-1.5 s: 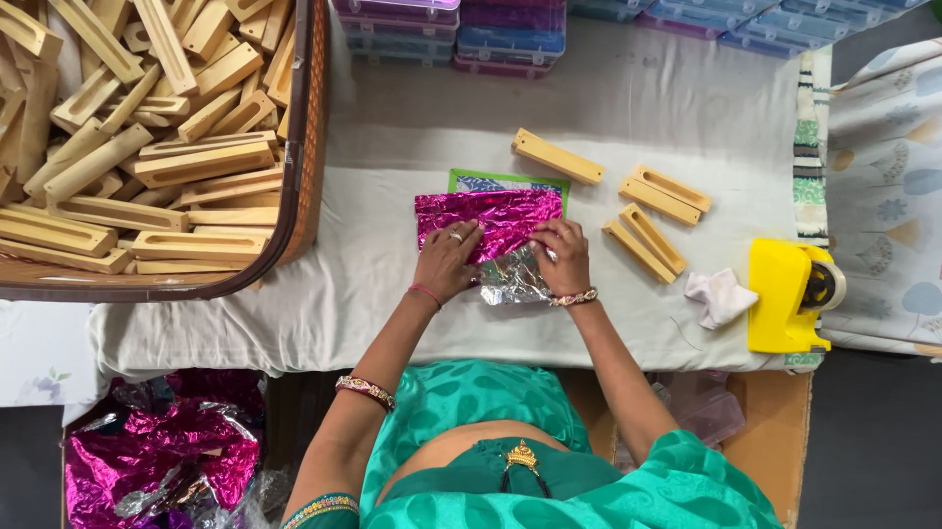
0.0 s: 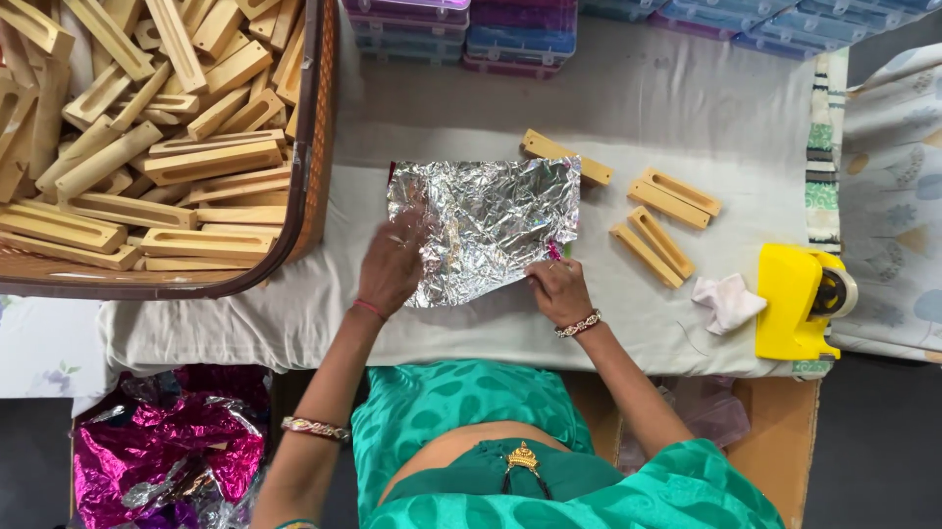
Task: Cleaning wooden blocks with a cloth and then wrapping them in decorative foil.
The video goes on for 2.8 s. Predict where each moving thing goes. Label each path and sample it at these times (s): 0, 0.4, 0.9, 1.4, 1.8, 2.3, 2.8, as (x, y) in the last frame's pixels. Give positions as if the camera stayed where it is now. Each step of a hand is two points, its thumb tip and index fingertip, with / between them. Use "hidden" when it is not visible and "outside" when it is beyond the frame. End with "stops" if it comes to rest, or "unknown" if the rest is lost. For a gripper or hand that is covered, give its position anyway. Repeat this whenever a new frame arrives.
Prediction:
pink and silver foil sheet: (486, 228) (482, 221) (482, 205) stops
left hand: (417, 252)/(416, 214) (434, 316)/(435, 259) (421, 232)/(407, 248) (420, 227)/(406, 242) (402, 225)/(392, 232) (473, 246)/(471, 208) (479, 279)/(478, 241)
right hand: (533, 281)/(529, 272) (540, 250)/(543, 242) (545, 206)/(555, 200) (493, 253)/(496, 219) (500, 240)/(510, 204) (500, 254)/(508, 218) (481, 234)/(488, 197)

